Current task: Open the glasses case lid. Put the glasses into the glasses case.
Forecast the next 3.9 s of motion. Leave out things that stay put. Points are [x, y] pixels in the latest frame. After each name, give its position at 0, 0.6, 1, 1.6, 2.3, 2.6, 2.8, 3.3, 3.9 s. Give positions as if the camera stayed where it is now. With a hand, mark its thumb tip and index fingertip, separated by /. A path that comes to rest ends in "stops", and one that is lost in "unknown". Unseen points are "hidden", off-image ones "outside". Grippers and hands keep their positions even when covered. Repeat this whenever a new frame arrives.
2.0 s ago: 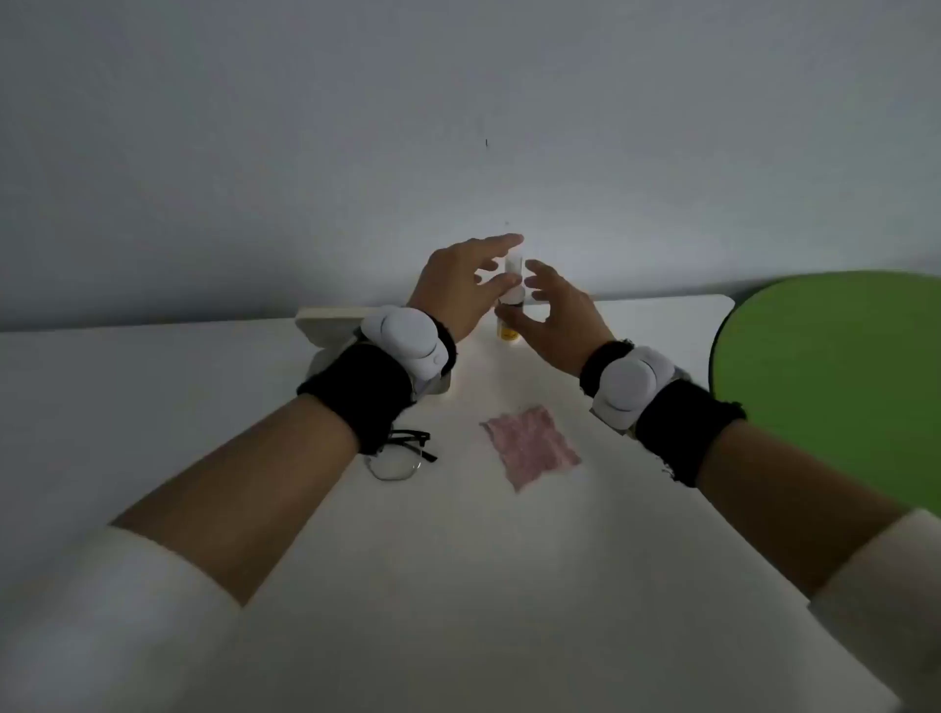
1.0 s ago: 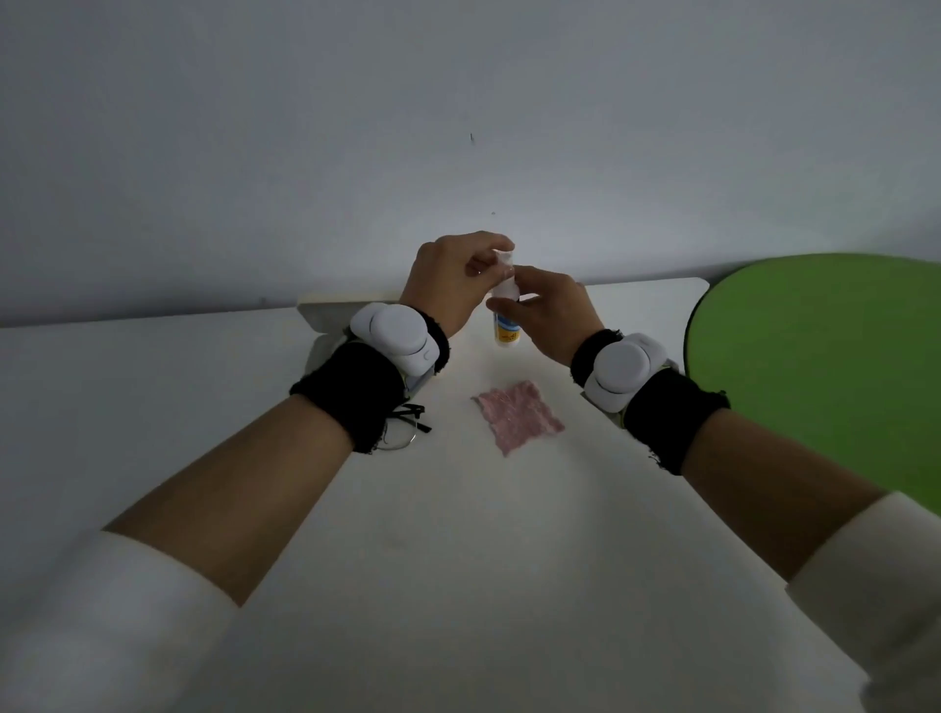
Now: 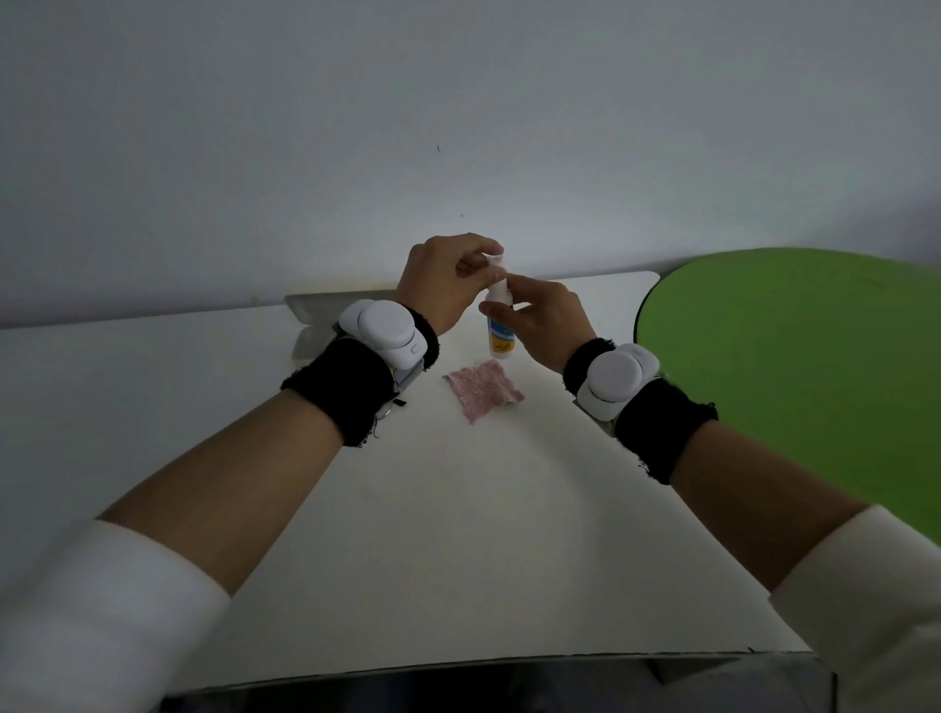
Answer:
small white spray bottle with blue and yellow label: [500, 316] [513, 319] [517, 319] [512, 314] [507, 314] [500, 317] [488, 324] [429, 360] [398, 370]
small clear bottle cap: [494, 262] [462, 268] [471, 291] [478, 311] hidden hidden hidden hidden hidden
black-framed glasses: [390, 406] [390, 406] [390, 406] [390, 406] [390, 406] [390, 406] [390, 406] [390, 406] [349, 401]
left hand: [497, 268]/[497, 253] [476, 274]/[469, 262] [483, 295]/[476, 285] [480, 316]/[478, 306] [482, 314]/[474, 296] [455, 319]/[449, 306] [428, 326]/[421, 314] [346, 355]/[345, 348] [328, 398]/[334, 395]
right hand: [486, 301]/[486, 293] [498, 306]/[499, 300] [502, 307]/[504, 300] [499, 302]/[500, 296] [494, 299]/[496, 297] [487, 300]/[493, 312] [474, 299]/[485, 318] [406, 326]/[415, 346] [381, 343]/[397, 363]

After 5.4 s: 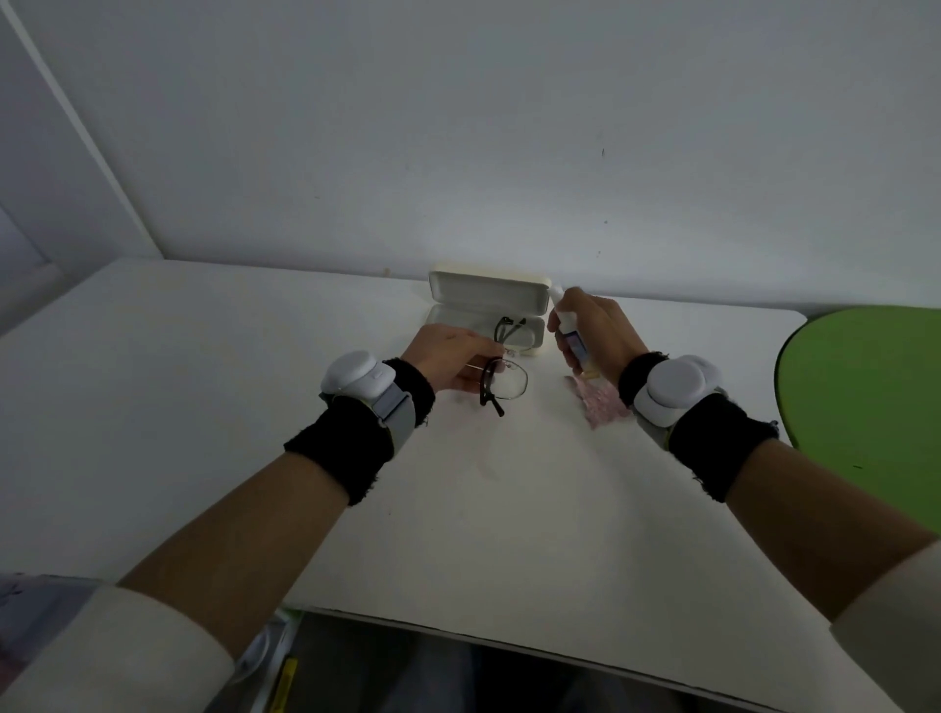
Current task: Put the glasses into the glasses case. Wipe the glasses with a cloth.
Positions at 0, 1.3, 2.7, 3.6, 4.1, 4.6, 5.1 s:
small white spray bottle with blue and yellow label: [572, 337] hidden hidden [563, 332] [610, 309] [636, 314] [637, 322]
right hand: [561, 306]/[555, 334] [525, 300]/[554, 336] [496, 332]/[533, 370] [532, 287]/[559, 337] [594, 307]/[594, 290] [616, 308]/[628, 292] [617, 323]/[634, 319]

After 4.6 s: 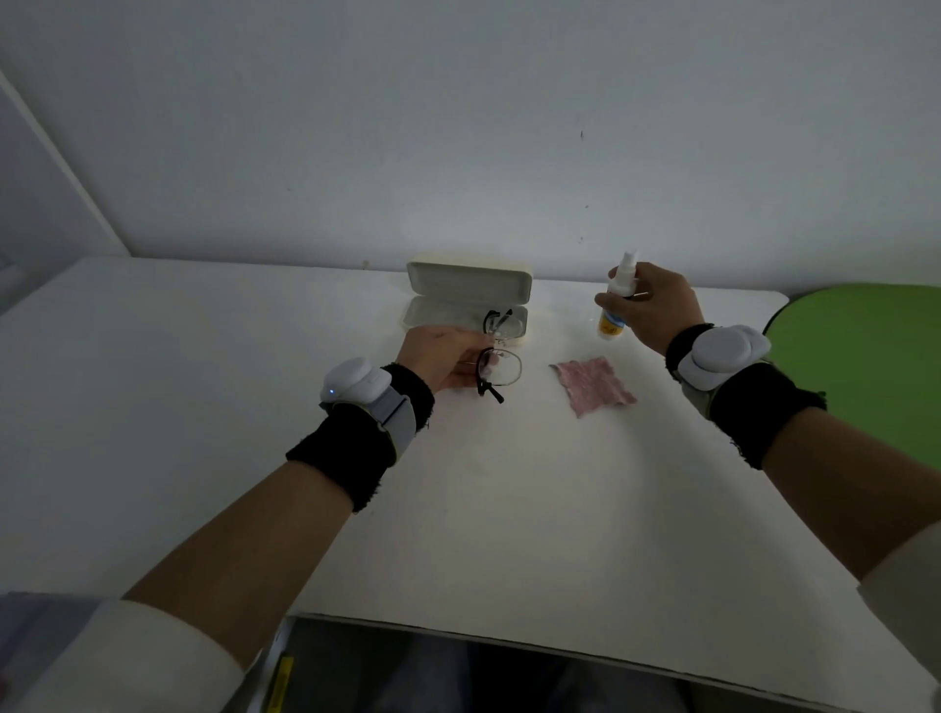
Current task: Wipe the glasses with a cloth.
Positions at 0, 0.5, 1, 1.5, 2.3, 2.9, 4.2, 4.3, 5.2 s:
black-framed glasses: [497, 350] [499, 354] [506, 357] [520, 364] [517, 370] [516, 372] [517, 377] [516, 377] [522, 383]
pink cleaning cloth: [593, 385] [593, 385] [593, 385] [599, 395] [558, 368] [546, 359] [537, 353] stops
left hand: [495, 339]/[494, 345] [497, 344]/[496, 347] [503, 347]/[503, 351] [519, 355]/[519, 357] [517, 363]/[518, 368] [514, 368]/[510, 372] [516, 369]/[516, 372] stops
right hand: [598, 294]/[610, 278] [600, 310]/[617, 305] [605, 332]/[637, 325] [600, 378]/[612, 394] [565, 331]/[562, 346] [568, 349]/[559, 340] [526, 355]/[538, 353] [520, 357]/[537, 356] [518, 361]/[535, 362]

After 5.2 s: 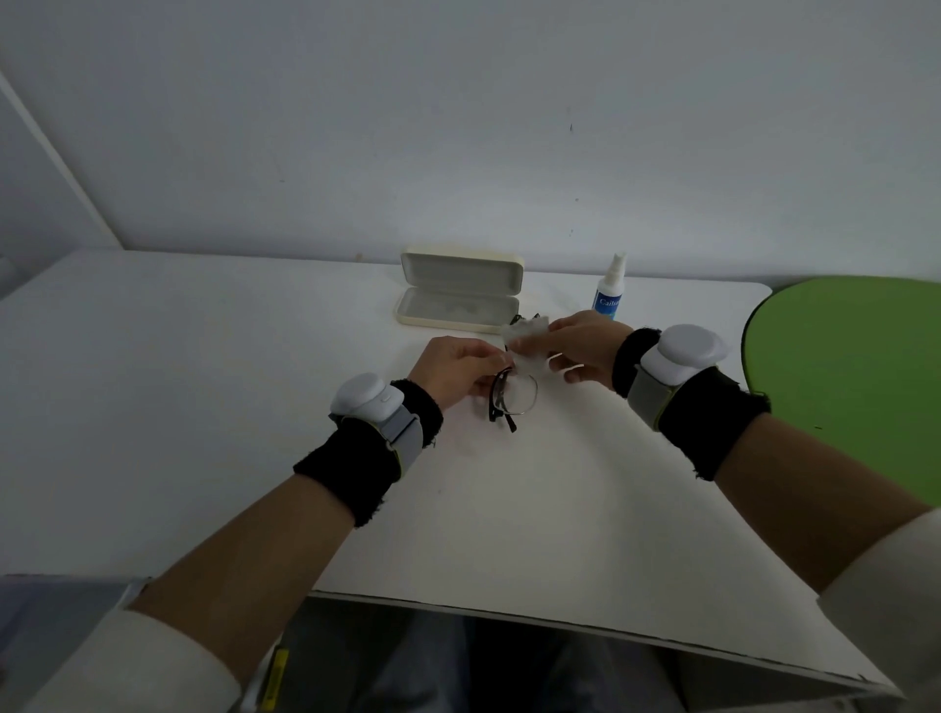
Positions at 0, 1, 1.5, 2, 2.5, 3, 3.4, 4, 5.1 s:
black-framed glasses: [513, 369] [513, 362] [516, 365] [515, 365] [516, 368] [508, 356] [506, 352] [516, 362] [485, 331]
pink cleaning cloth: [528, 341] [538, 342] [529, 330] [527, 333] [528, 331] [531, 326] [523, 327] [523, 326] [536, 323]
left hand: [506, 360]/[506, 365] [504, 355]/[511, 359] [512, 357]/[511, 362] [509, 361]/[510, 362] [512, 358]/[512, 359] [503, 351]/[505, 350] [500, 348]/[502, 347] [511, 352]/[513, 354] [476, 329]/[479, 331]
right hand: [509, 347]/[526, 350] [522, 337]/[539, 353] [507, 316]/[523, 344] [507, 329]/[522, 343] [509, 313]/[526, 342] [524, 315]/[519, 330] [514, 334]/[508, 333] [504, 310]/[514, 334] [525, 314]/[537, 328]

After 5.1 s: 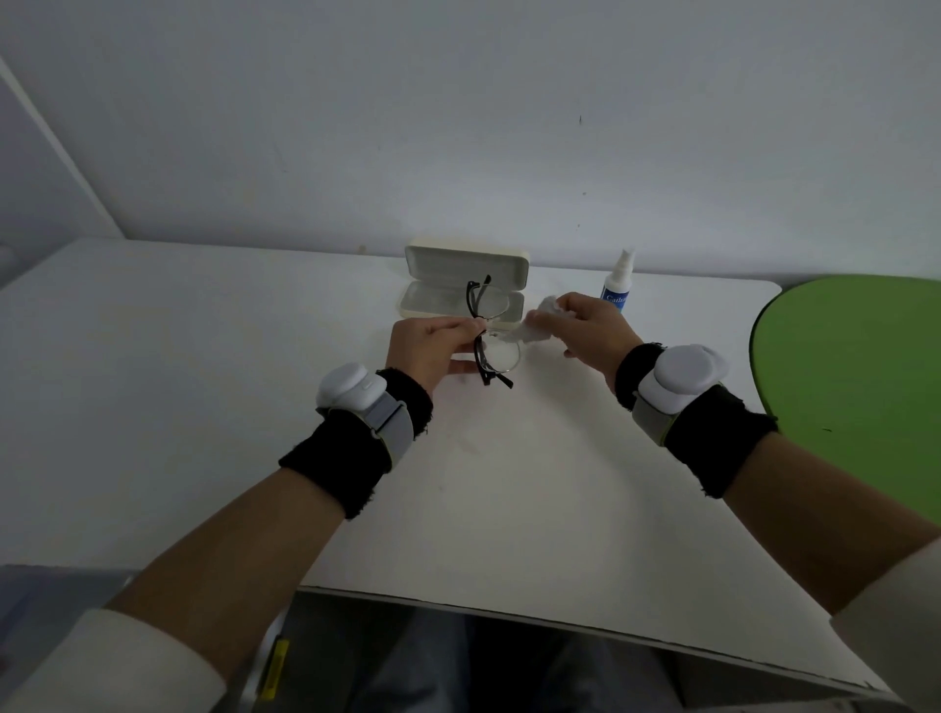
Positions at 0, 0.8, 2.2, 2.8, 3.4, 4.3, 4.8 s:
pink cleaning cloth: [541, 319] [514, 348] [496, 363] [510, 375] [501, 353] [503, 368] [510, 356]
right hand: [530, 310]/[542, 324] [534, 317]/[518, 335] [485, 345]/[519, 369] [495, 373]/[517, 354] [495, 331]/[516, 357] [490, 341]/[520, 363] [514, 342]/[524, 351]

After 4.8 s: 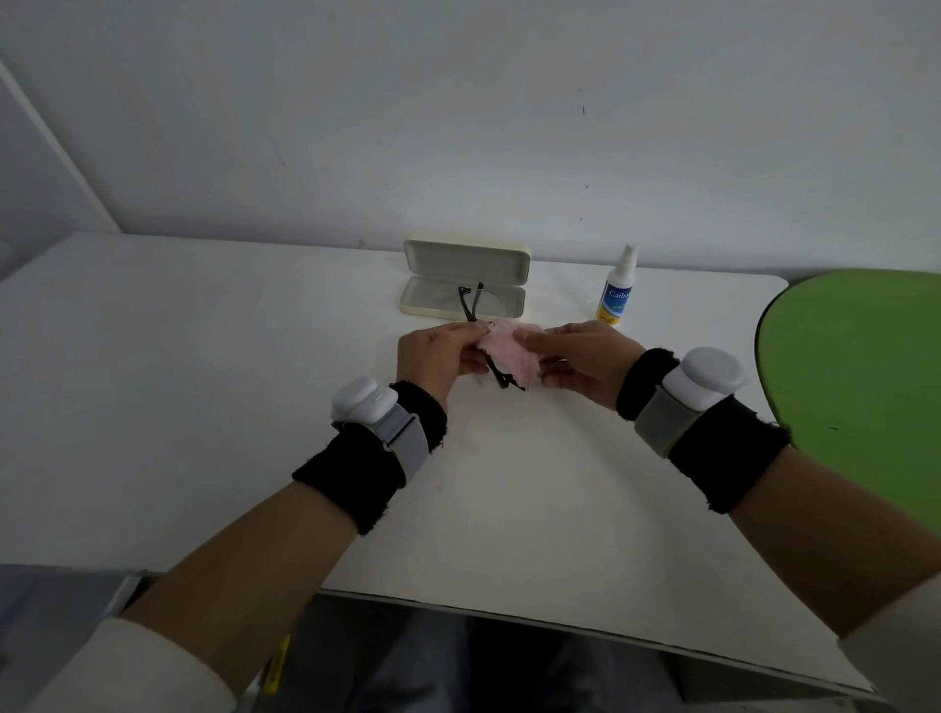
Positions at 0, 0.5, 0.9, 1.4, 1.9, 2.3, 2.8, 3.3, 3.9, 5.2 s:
black-framed glasses: [484, 328] [480, 328] [482, 332] [484, 326] [470, 322] [467, 321] [470, 318] [467, 315] [474, 312] [496, 304]
pink cleaning cloth: [510, 353] [504, 373] [497, 364] [515, 356] [518, 376] [530, 352] [531, 352] [515, 360] [513, 345] [540, 329]
left hand: [482, 329]/[489, 335] [481, 327]/[482, 330] [483, 333]/[485, 330] [480, 327]/[486, 331] [465, 322]/[471, 326] [463, 318]/[467, 322] [468, 312]/[468, 319] [465, 308]/[466, 317] [477, 312]/[479, 315] [448, 338]/[441, 328]
right hand: [515, 339]/[524, 348] [499, 361]/[516, 356] [485, 339]/[509, 358] [516, 334]/[534, 353] [515, 363]/[533, 373] [536, 341]/[538, 344] [544, 337]/[537, 322] [515, 339]/[505, 351] [525, 324]/[513, 320] [555, 308]/[537, 322]

